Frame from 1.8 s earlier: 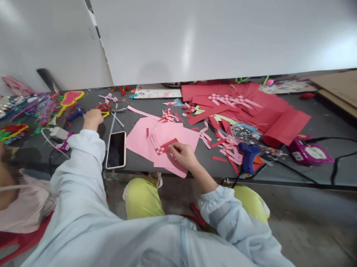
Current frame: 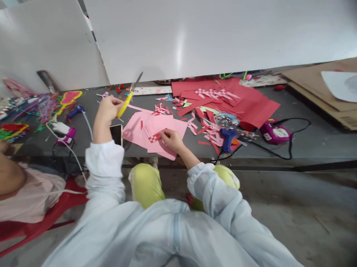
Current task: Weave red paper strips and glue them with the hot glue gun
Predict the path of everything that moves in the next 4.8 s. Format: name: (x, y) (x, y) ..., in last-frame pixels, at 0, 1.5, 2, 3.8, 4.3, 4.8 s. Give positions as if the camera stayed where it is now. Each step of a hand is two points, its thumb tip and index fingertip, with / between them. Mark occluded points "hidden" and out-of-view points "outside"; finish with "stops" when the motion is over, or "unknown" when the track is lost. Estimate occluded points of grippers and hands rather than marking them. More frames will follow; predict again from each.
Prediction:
woven red and pink paper strips: (152, 138) (152, 138) (152, 138) (164, 132) (164, 131) (158, 120)
right hand: (160, 133)/(161, 138) (191, 124)/(185, 128) (191, 129)/(189, 126) (198, 124)/(190, 124) (202, 122)/(189, 119) (198, 125)/(188, 124)

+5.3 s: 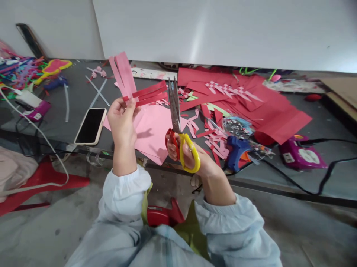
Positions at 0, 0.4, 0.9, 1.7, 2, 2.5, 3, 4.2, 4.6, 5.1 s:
scissors with red and yellow handles: (177, 130) (165, 135) (165, 136) (167, 133) (171, 132) stops
woven red and pink paper strips: (132, 98) (127, 96) (129, 95) (145, 97) (152, 98) (154, 99) (154, 101) (154, 103) (155, 103) (151, 100)
left hand: (137, 96)/(131, 101) (132, 96)/(127, 99) (136, 96)/(128, 98) (154, 97)/(145, 101) (163, 99)/(155, 105) (162, 101)/(157, 107) (163, 103)/(157, 109) (165, 105)/(158, 113) (166, 106)/(158, 112) (160, 101)/(154, 108)
right hand: (181, 147)/(170, 144) (169, 152)/(163, 147) (168, 151)/(160, 148) (168, 150)/(163, 142) (168, 148)/(167, 144) (170, 149)/(164, 143) (169, 151)/(166, 146) (168, 145)/(164, 149) (168, 146)/(164, 149) (168, 148)/(163, 144)

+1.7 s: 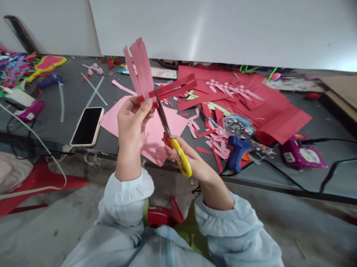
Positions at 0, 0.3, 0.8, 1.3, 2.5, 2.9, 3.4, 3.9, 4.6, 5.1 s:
scissors with red and yellow handles: (168, 133) (172, 133) (172, 133) (171, 134) (171, 135) (171, 135) (171, 135) (177, 130) (184, 129) (179, 132)
woven red and pink paper strips: (146, 97) (153, 98) (153, 99) (153, 101) (153, 103) (154, 103) (149, 100) (139, 98) (143, 96) (142, 97)
left hand: (154, 97)/(145, 101) (165, 99)/(156, 105) (164, 100)/(158, 106) (165, 102)/(158, 109) (166, 105)/(158, 113) (167, 105)/(158, 112) (161, 101)/(155, 108) (149, 96)/(141, 101) (133, 94)/(140, 95) (146, 98)/(124, 88)
right hand: (169, 152)/(163, 143) (169, 150)/(168, 145) (171, 151)/(165, 144) (171, 153)/(167, 148) (169, 146)/(165, 150) (169, 147)/(165, 150) (170, 150)/(164, 145) (179, 144)/(169, 143) (189, 143)/(176, 143) (182, 145)/(173, 147)

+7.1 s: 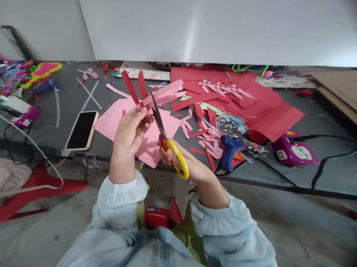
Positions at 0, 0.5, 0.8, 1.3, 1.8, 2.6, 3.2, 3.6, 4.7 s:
scissors with red and yellow handles: (164, 135) (161, 135) (160, 133) (159, 133) (160, 134) (161, 135) (161, 136) (161, 135) (189, 121)
woven red and pink paper strips: (144, 105) (143, 103) (145, 104) (143, 106) (143, 107) (143, 108) (143, 108) (143, 107) (130, 104)
left hand: (149, 109)/(146, 112) (153, 106)/(146, 114) (153, 106)/(148, 115) (150, 109)/(149, 113) (151, 111)/(148, 115) (151, 111)/(150, 114) (150, 113)/(150, 115) (150, 111)/(150, 114) (134, 100)/(138, 109)
right hand: (164, 151)/(161, 151) (161, 151)/(157, 150) (160, 148)/(157, 149) (160, 149)/(156, 150) (160, 149)/(158, 152) (160, 149)/(157, 150) (161, 149)/(158, 151) (161, 149)/(157, 150) (200, 125)/(178, 137)

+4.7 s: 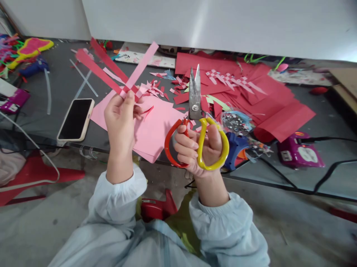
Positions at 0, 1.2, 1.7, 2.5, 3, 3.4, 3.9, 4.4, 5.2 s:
scissors with red and yellow handles: (195, 115) (185, 117) (193, 115) (179, 122) (230, 108) (241, 107) (241, 103) (231, 104) (228, 104)
woven red and pink paper strips: (129, 91) (143, 99) (141, 99) (133, 98) (159, 112) (165, 117) (168, 122) (168, 129) (167, 141)
left hand: (133, 87)/(138, 98) (143, 99)/(147, 90) (133, 98)/(142, 91) (139, 98)/(136, 95) (163, 116)/(163, 113) (168, 121)/(173, 111) (170, 122)/(175, 118) (172, 125)/(176, 124) (171, 135)/(187, 135)
right hand: (208, 120)/(180, 132) (196, 117)/(170, 131) (208, 122)/(172, 129) (178, 138)/(171, 136) (192, 130)/(203, 116) (201, 123)/(211, 114) (203, 121)/(212, 115) (200, 124)/(205, 116) (200, 124)/(203, 117)

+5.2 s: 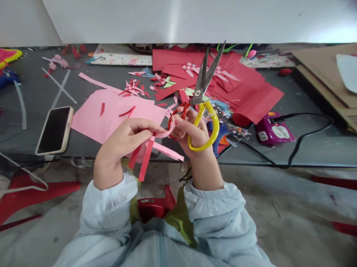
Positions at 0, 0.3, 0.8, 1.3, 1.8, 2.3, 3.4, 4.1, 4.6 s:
scissors with red and yellow handles: (198, 98) (194, 99) (194, 99) (193, 99) (195, 99) (192, 99) (204, 98) (209, 98) (214, 96)
woven red and pink paper strips: (148, 141) (150, 142) (149, 140) (150, 145) (151, 141) (152, 146) (153, 137) (152, 140) (142, 123)
left hand: (151, 134)/(166, 133) (152, 137)/(170, 136) (152, 135)/(166, 132) (152, 140)/(168, 140) (152, 135)/(166, 131) (151, 141)/(169, 141) (157, 136)/(162, 114) (164, 134)/(159, 139) (145, 114)/(142, 119)
right hand: (175, 120)/(180, 113) (172, 120)/(178, 114) (173, 120)/(178, 114) (172, 121)/(178, 114) (172, 121)/(180, 114) (171, 121)/(176, 112) (175, 124)/(184, 111) (179, 121)/(186, 111) (188, 109)/(191, 108)

